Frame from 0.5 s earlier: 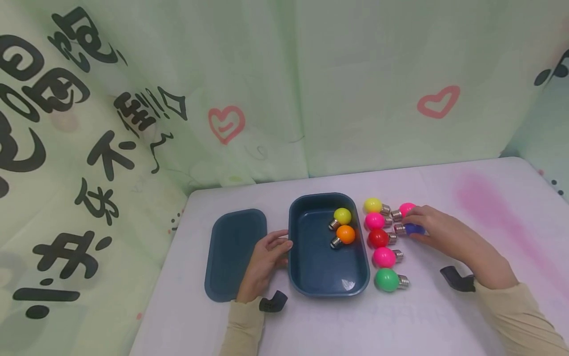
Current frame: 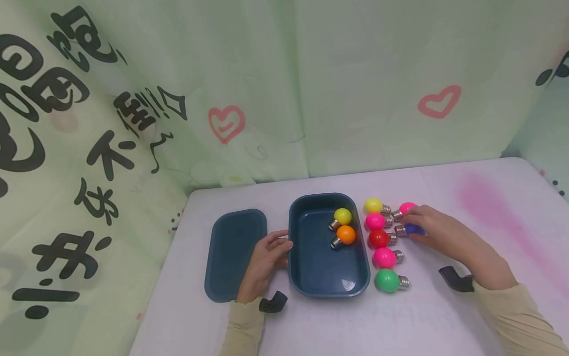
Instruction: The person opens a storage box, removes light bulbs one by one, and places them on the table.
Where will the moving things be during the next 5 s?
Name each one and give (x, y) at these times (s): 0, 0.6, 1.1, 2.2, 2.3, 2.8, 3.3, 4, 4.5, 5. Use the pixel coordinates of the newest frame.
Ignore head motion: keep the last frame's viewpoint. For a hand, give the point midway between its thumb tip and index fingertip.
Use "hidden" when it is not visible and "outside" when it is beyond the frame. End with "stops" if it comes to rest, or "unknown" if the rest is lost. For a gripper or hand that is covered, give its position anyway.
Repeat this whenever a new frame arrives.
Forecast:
orange light bulb: (345, 236) (345, 236) (345, 236) (341, 238) (341, 238) (341, 238) (342, 236) (358, 228) (384, 232) (402, 238)
right hand: (409, 234) (385, 227) (365, 227) (341, 236) (342, 237) (343, 240) (347, 239) (365, 235) (387, 239) (402, 244)

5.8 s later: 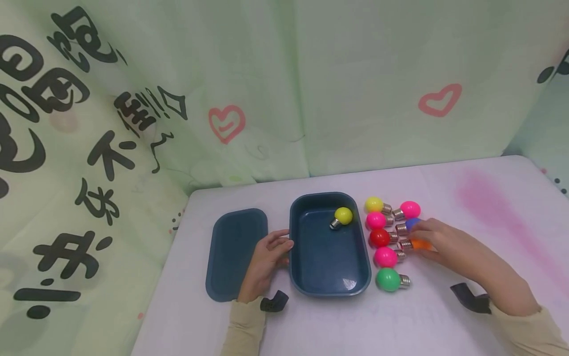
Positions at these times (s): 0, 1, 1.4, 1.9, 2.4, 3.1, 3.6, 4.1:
right hand: (417, 250) (414, 250) (401, 242) (386, 235) (368, 229) (350, 222) stops

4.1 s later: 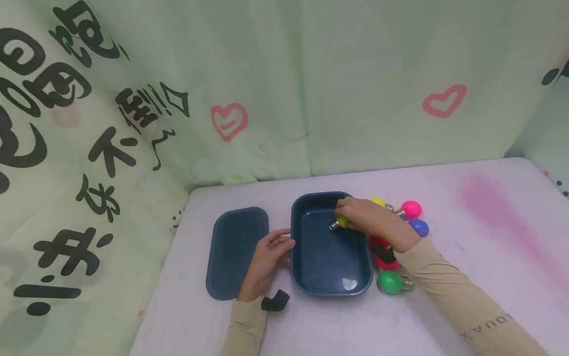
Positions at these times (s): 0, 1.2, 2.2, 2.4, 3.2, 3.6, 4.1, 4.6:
yellow light bulb: (340, 222) (353, 218) (388, 235) (396, 241) (415, 254) (421, 262) (425, 268) (424, 269)
right hand: (347, 223) (361, 223) (395, 241) (401, 247) (419, 260) (425, 270) (428, 276) (425, 276)

